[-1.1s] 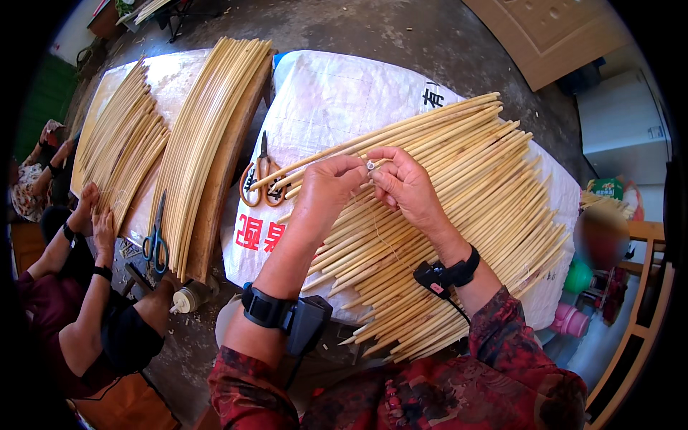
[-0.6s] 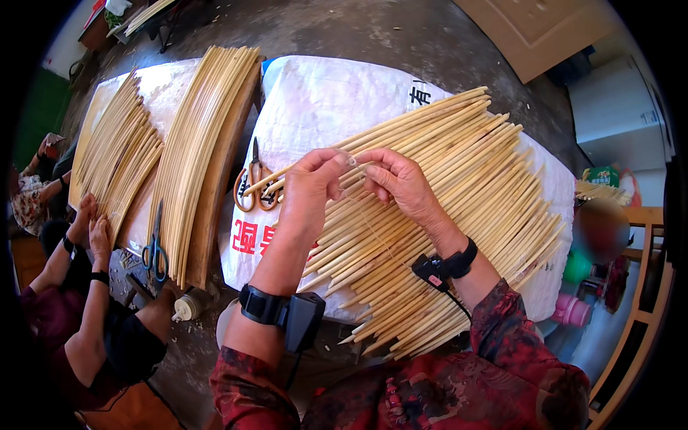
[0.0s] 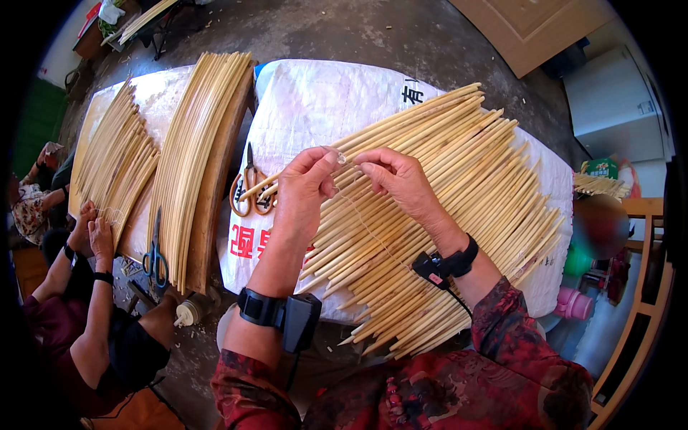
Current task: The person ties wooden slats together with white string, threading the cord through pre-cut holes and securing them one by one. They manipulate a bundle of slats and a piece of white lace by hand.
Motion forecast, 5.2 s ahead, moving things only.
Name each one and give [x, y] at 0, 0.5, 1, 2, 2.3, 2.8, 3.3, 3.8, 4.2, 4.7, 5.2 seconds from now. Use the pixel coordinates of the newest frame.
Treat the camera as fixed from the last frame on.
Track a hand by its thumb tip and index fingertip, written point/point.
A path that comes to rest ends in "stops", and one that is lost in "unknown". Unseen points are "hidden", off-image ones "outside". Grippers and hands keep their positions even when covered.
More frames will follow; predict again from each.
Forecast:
thin white string: [343, 160] [349, 162] [353, 163] [350, 164] [349, 164] [350, 164] [349, 167] [348, 179] [346, 176] stops
left hand: [330, 154]/[335, 152] [341, 158]/[345, 156] [342, 161]/[347, 157] [330, 154]/[334, 153] [325, 152]/[330, 152] [329, 155]/[332, 154] [331, 158]/[334, 157] [318, 157]/[323, 158] [308, 159]/[313, 160] stops
right hand: [367, 163]/[356, 162] [357, 164]/[351, 165] [373, 152]/[360, 157] [369, 158]/[359, 157] [378, 156]/[376, 154] [369, 179]/[369, 169] [369, 171]/[372, 166] [370, 179]/[374, 179] [373, 180]/[378, 180] [379, 179]/[378, 172] [376, 172]/[373, 160]

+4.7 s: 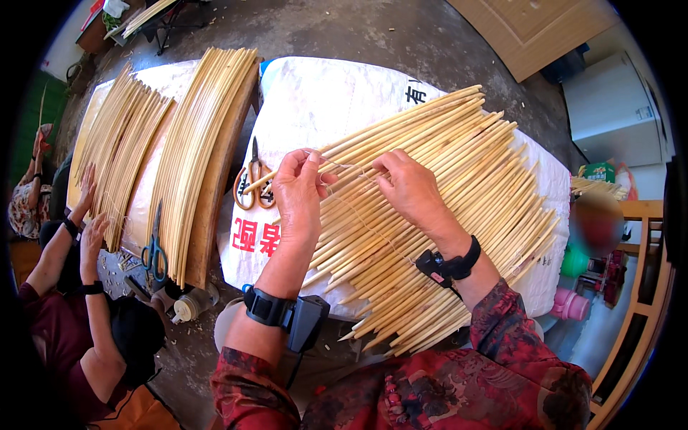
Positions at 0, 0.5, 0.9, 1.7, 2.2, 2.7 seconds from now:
thin white string: [349, 167] [349, 167] [343, 172] [345, 175] [349, 184] [347, 176]
left hand: [313, 153]/[318, 153] [313, 152]/[318, 152] [309, 154]/[314, 154] [296, 156]/[302, 158] [304, 158]/[310, 161] [295, 157]/[300, 158]

